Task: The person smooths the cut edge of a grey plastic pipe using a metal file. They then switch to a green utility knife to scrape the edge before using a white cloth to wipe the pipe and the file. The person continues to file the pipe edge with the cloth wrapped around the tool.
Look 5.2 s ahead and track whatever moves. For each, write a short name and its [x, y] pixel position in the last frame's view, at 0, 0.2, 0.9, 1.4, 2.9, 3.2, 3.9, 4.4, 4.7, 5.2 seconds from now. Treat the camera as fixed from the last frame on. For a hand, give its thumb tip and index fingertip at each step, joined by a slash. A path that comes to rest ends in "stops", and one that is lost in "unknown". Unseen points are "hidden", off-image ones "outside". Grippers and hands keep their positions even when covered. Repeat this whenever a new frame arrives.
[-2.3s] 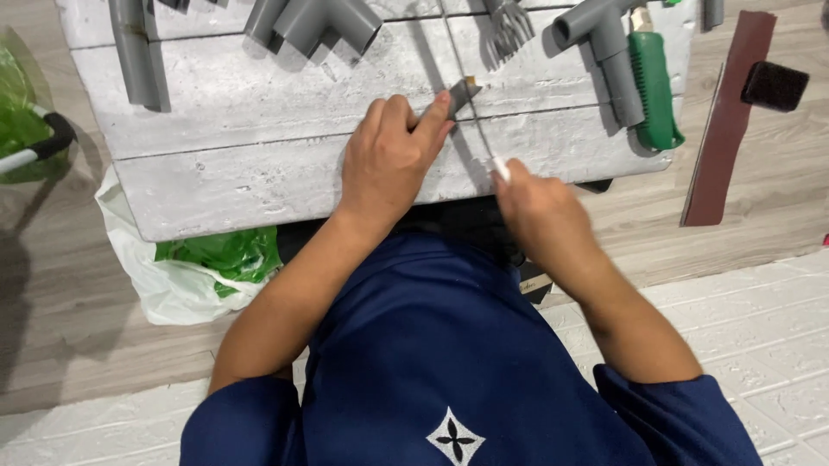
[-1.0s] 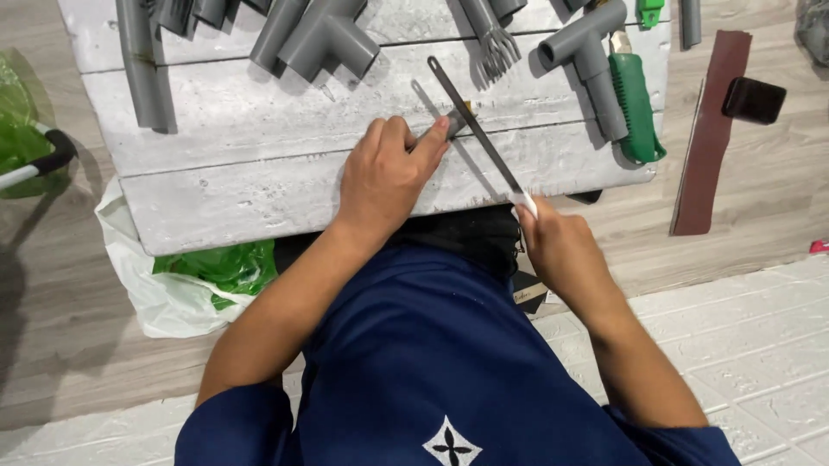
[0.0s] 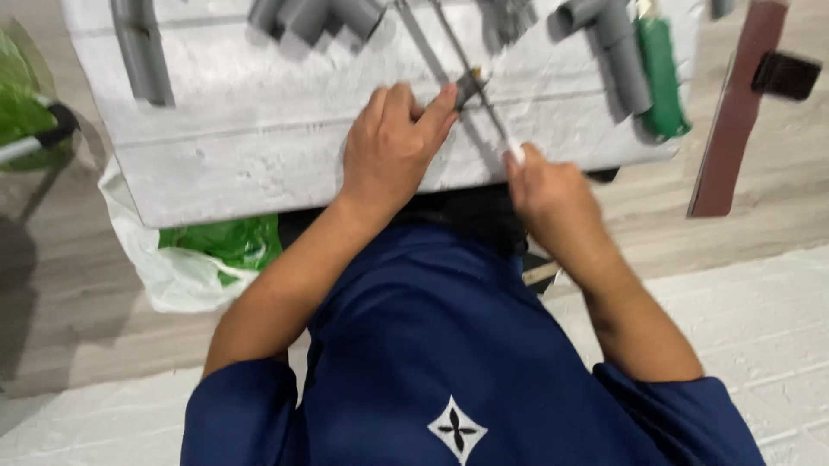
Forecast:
thin metal saw blade with white wrapped grip: [479, 88] [501, 117] [473, 83] [484, 84] [472, 68] [469, 65] [487, 68] [486, 67] [482, 62] [482, 73]
short grey plastic pipe with scorched tip: [453, 96] [455, 95] [445, 92] [448, 94] [441, 77] [442, 75] [443, 73] [445, 72] [445, 68] [446, 65]
left hand: [445, 110]/[448, 88] [448, 110]/[451, 88] [441, 108]/[444, 83] [454, 102]/[424, 91] [447, 76]/[412, 73] [442, 77]/[410, 69] [445, 74]/[410, 69] stops
right hand: [511, 161]/[518, 151] [540, 196]/[543, 203] [519, 162]/[523, 169] [518, 165]/[535, 177] [524, 154]/[545, 156] [519, 155]/[527, 145] [523, 159]/[532, 162] [530, 153]/[536, 166] [529, 148]/[543, 156] [523, 155]/[539, 158]

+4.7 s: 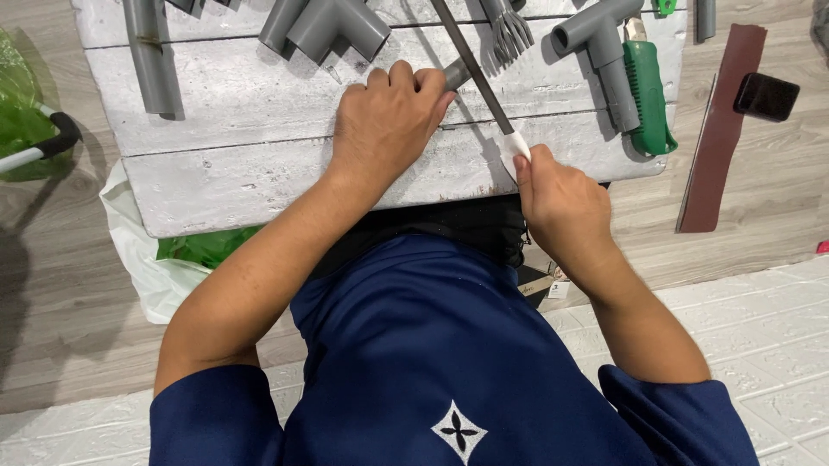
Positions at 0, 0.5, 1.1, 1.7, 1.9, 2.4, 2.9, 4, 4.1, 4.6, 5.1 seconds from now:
thin metal saw blade with white wrapped grip: [478, 76] [478, 86] [478, 105] [469, 76] [484, 93] [486, 94] [477, 88] [465, 58] [476, 77] [482, 86] [480, 89]
right hand: [524, 157]/[537, 165] [518, 164]/[533, 167] [517, 188]/[533, 194] [500, 152]/[520, 159] [531, 180]/[548, 191] [533, 178]/[547, 186] [518, 174]/[529, 174] [504, 139]/[521, 148] [522, 168]/[536, 174] [526, 175]/[541, 182] [523, 172]/[530, 168]

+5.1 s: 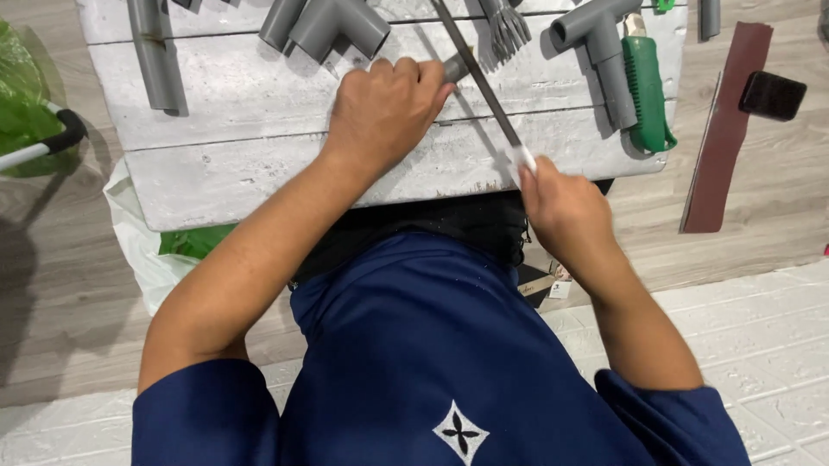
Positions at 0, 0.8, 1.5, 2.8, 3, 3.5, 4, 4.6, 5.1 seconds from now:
thin metal saw blade with white wrapped grip: [483, 85] [487, 99] [494, 103] [498, 116] [470, 86] [468, 82] [479, 97] [480, 96] [482, 120]
left hand: [446, 76]/[410, 79] [442, 75]/[408, 77] [448, 79]/[413, 87] [444, 77]/[415, 76] [436, 74]/[407, 87] [437, 75]/[407, 91] [435, 78]/[405, 86] [442, 83]/[411, 84] [439, 93]/[412, 91]
right hand: [526, 169]/[533, 164] [530, 182]/[533, 179] [535, 188]/[545, 188] [542, 199]/[553, 200] [508, 179]/[523, 186] [509, 174]/[524, 176] [524, 179]/[537, 173] [521, 175]/[529, 168] [512, 212]/[518, 200]

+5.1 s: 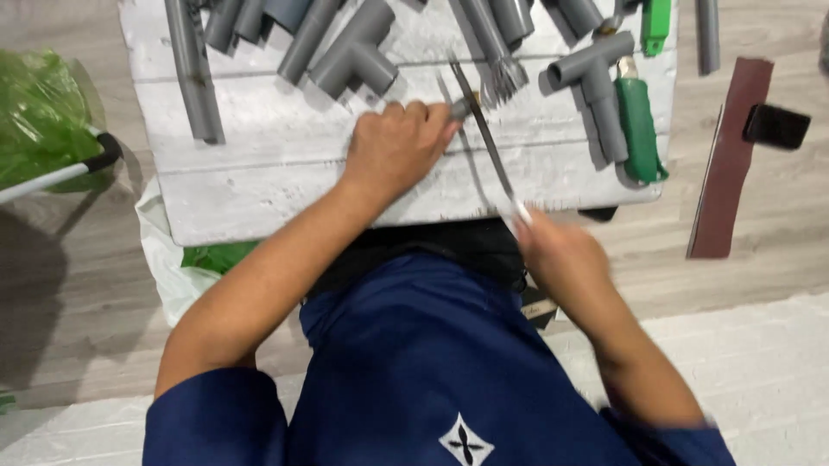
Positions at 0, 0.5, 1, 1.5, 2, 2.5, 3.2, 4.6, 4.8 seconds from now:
thin metal saw blade with white wrapped grip: [490, 142] [489, 140] [491, 136] [494, 129] [471, 91] [487, 117] [468, 87] [499, 141] [497, 137]
right hand: [519, 227]/[526, 217] [523, 220]/[541, 232] [521, 214]/[537, 226] [531, 207]/[548, 221] [509, 174]/[529, 189] [524, 198]/[537, 194] [511, 171]/[526, 175] [531, 220]/[548, 223] [539, 213]/[536, 227]

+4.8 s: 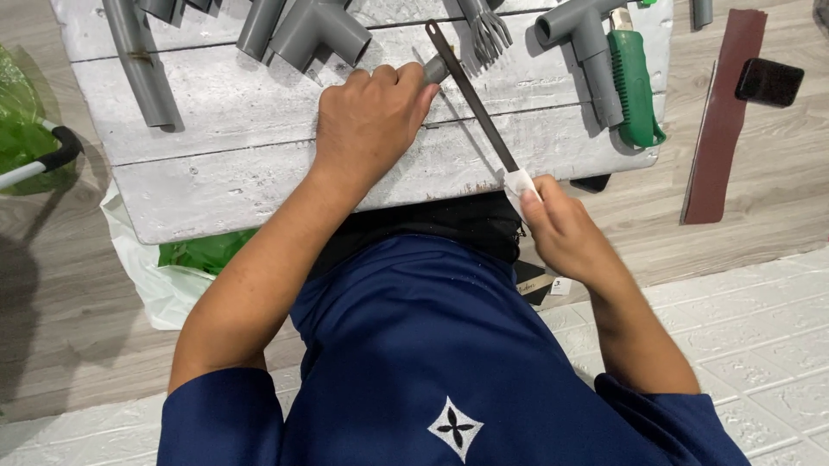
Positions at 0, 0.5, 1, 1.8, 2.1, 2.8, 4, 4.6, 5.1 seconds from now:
thin metal saw blade with white wrapped grip: [482, 114] [483, 115] [483, 115] [484, 110] [474, 90] [473, 94] [480, 106] [472, 91] [490, 121]
short grey plastic pipe with scorched tip: [425, 75] [427, 76] [429, 76] [433, 78] [436, 81] [437, 82] [444, 96] stops
left hand: [426, 77]/[398, 89] [426, 80]/[400, 84] [428, 78]/[402, 82] [432, 80]/[405, 88] [436, 83]/[409, 88] [433, 85]/[409, 90] [445, 102]/[411, 111] [441, 94]/[413, 95] [444, 92]/[411, 100]
right hand: [528, 194]/[524, 209] [536, 198]/[519, 222] [523, 198]/[528, 230] [527, 192]/[531, 220] [520, 181]/[526, 218] [510, 180]/[516, 215] [514, 192]/[519, 230] [507, 182]/[513, 218] [527, 207]/[532, 247]

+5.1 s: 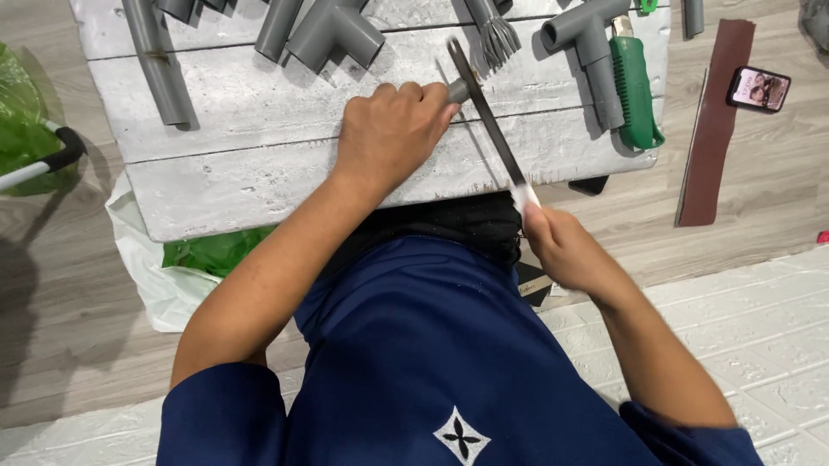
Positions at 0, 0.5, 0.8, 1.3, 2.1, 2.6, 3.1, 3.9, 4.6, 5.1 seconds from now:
thin metal saw blade with white wrapped grip: [492, 126] [498, 137] [494, 125] [487, 132] [487, 133] [481, 127] [476, 107] [488, 126] [483, 130] [488, 111]
short grey plastic pipe with scorched tip: [448, 95] [449, 95] [447, 92] [441, 91] [439, 85] [438, 94] [441, 95] [441, 93] [437, 91] [440, 79]
left hand: [449, 96]/[416, 105] [448, 100]/[419, 105] [448, 95]/[419, 100] [441, 95]/[415, 101] [439, 98]/[414, 98] [439, 103]/[416, 102] [441, 105]/[417, 104] [441, 102]/[417, 103] [439, 98]/[414, 102] [444, 88]/[421, 83]
right hand: [529, 209]/[534, 248] [529, 217]/[533, 258] [528, 208]/[533, 248] [518, 219]/[526, 260] [515, 216]/[516, 252] [509, 212]/[515, 245] [511, 196]/[515, 230] [525, 212]/[523, 244] [510, 216]/[520, 256] [523, 195]/[519, 233]

